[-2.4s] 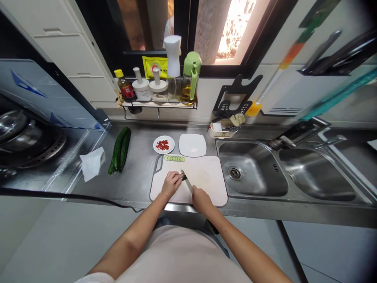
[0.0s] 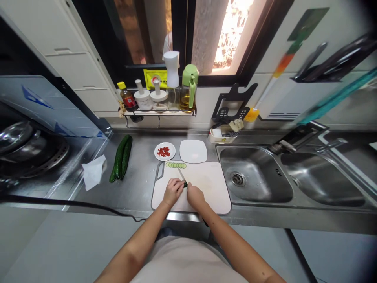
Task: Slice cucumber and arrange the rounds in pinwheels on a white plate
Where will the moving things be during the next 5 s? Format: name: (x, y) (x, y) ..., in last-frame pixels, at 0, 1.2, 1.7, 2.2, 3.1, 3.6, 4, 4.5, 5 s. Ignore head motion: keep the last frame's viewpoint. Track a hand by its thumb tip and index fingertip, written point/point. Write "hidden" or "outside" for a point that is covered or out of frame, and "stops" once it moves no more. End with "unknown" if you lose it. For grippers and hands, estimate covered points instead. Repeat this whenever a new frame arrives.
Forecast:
kitchen knife with black handle: (185, 181) (192, 194) (194, 194) (202, 189) (205, 191) (207, 189) (207, 188) (207, 185) (202, 184)
thin cucumber round: hidden hidden hidden (192, 183) (191, 177) (186, 166) stops
left hand: (182, 185)/(185, 181) (183, 185)/(185, 181) (182, 185)/(184, 180) (176, 177)/(176, 174) (187, 177)/(189, 176) (183, 167)/(185, 166) (183, 166)/(185, 165) (184, 172)/(184, 171) (181, 190)/(183, 181)
right hand: (191, 190)/(188, 187) (198, 203)/(194, 200) (200, 202)/(198, 199) (206, 192)/(202, 186) (209, 194)/(205, 188) (214, 196)/(209, 190) (213, 195)/(209, 189) (212, 191)/(209, 187) (207, 190)/(204, 187)

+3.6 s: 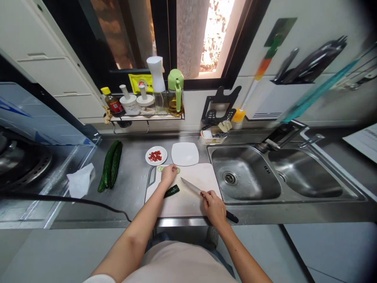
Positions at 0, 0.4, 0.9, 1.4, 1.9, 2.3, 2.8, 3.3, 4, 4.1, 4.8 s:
kitchen knife with black handle: (199, 192) (199, 191) (200, 188) (195, 187) (196, 188) (196, 188) (196, 187) (199, 189) (198, 189) (199, 189) (188, 192)
short cut cucumber piece: (171, 191) (171, 191) (171, 191) (174, 190) (144, 174) (144, 173) (143, 177) stops
thin cucumber round: (178, 170) (178, 169) (178, 169) (178, 169) (178, 169) (178, 169) (178, 169) (178, 169) (178, 171) (177, 173) (169, 182)
left hand: (175, 170)/(177, 169) (175, 169)/(177, 168) (176, 176)/(176, 175) (174, 195)/(175, 185) (147, 175)/(143, 170) (148, 174)/(144, 170) (153, 179)/(148, 172) (176, 172)/(176, 168) (175, 172)/(177, 171) (174, 174)/(175, 173) (164, 180)/(164, 179)
right hand: (206, 199)/(201, 193) (206, 197)/(201, 191) (204, 193)/(201, 189) (199, 192)/(197, 190) (199, 193)/(196, 191) (199, 193)/(197, 192) (199, 193)/(197, 191) (202, 195)/(199, 196) (202, 195)/(199, 194) (202, 195)/(199, 194) (194, 197)/(193, 197)

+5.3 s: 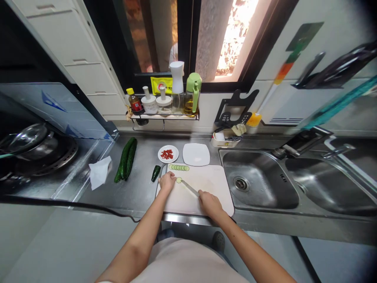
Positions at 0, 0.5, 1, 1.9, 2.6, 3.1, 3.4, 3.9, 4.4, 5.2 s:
kitchen knife with black handle: (195, 193) (194, 192) (194, 191) (190, 187) (190, 188) (190, 186) (192, 188) (203, 194) (204, 191) (204, 191)
thin cucumber round: (178, 180) (178, 180) (178, 180) (178, 180) (178, 180) (178, 180) (178, 180) (180, 181) (174, 174) (171, 173)
left hand: (175, 178)/(174, 176) (175, 178)/(174, 176) (175, 178)/(174, 176) (175, 178)/(174, 176) (175, 178)/(174, 176) (176, 177)/(174, 176) (175, 177)/(174, 176) (178, 179)/(178, 178) (172, 173)/(172, 173) (169, 171)/(169, 171)
right hand: (201, 197)/(200, 197) (204, 199)/(199, 197) (204, 197)/(198, 194) (200, 193)/(195, 191) (201, 194)/(196, 192) (199, 190)/(196, 189) (201, 192)/(197, 191) (208, 201)/(207, 201) (209, 198)/(208, 198) (208, 197)/(207, 197)

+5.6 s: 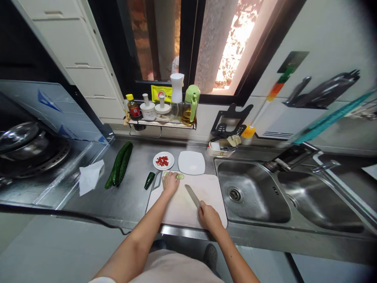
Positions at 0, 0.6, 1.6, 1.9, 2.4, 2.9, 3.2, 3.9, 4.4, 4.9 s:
thin cucumber round: (181, 177) (182, 179) (177, 193) stops
left hand: (178, 177)/(178, 175) (179, 178)/(180, 177) (174, 191)/(174, 190) stops
right hand: (201, 208)/(200, 208) (201, 208)/(201, 208) (200, 211)/(199, 210) (199, 215)/(197, 213) (200, 216)/(197, 213) (200, 214)/(196, 211) (198, 211)/(194, 208) (196, 210)/(193, 207) (199, 213)/(196, 211) (197, 210)/(194, 208)

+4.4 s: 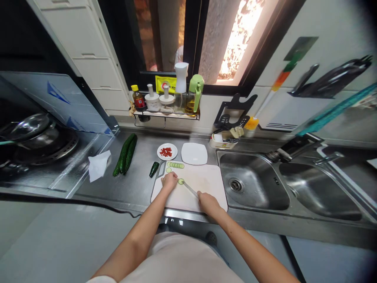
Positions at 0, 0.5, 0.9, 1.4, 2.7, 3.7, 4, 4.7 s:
kitchen knife with black handle: (194, 192) (192, 190) (192, 189) (191, 187) (202, 187) stops
thin cucumber round: (181, 181) (181, 181) (181, 181) (181, 181) (181, 181) (169, 171) (169, 171) hidden
left hand: (177, 179)/(177, 178) (178, 179)/(177, 177) (177, 179)/(177, 177) (178, 179)/(177, 177) (181, 181)/(179, 179) (167, 170)/(167, 171) (166, 170)/(167, 171) (179, 166)/(179, 165)
right hand: (202, 199)/(199, 197) (200, 196)/(196, 195) (200, 196)/(196, 194) (200, 192)/(197, 192) (207, 194)/(206, 192) stops

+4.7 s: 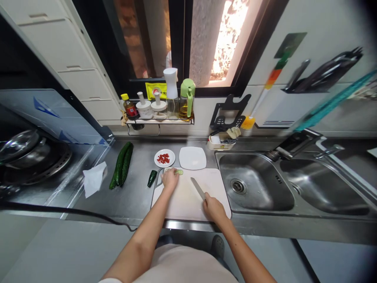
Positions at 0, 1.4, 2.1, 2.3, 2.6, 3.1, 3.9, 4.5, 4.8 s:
kitchen knife with black handle: (201, 193) (200, 193) (199, 201) (198, 202) (198, 201) (197, 202) (195, 201) (193, 196) (196, 200)
thin cucumber round: (180, 172) (183, 188) stops
left hand: (177, 173)/(177, 171) (181, 188)/(182, 185) stops
right hand: (206, 202)/(205, 198) (207, 202)/(204, 196) (208, 208)/(204, 204) (207, 210)/(203, 206) (207, 211)/(203, 207) (206, 212)/(202, 207) (205, 209)/(200, 205) (203, 205)/(198, 201) (205, 209)/(201, 205)

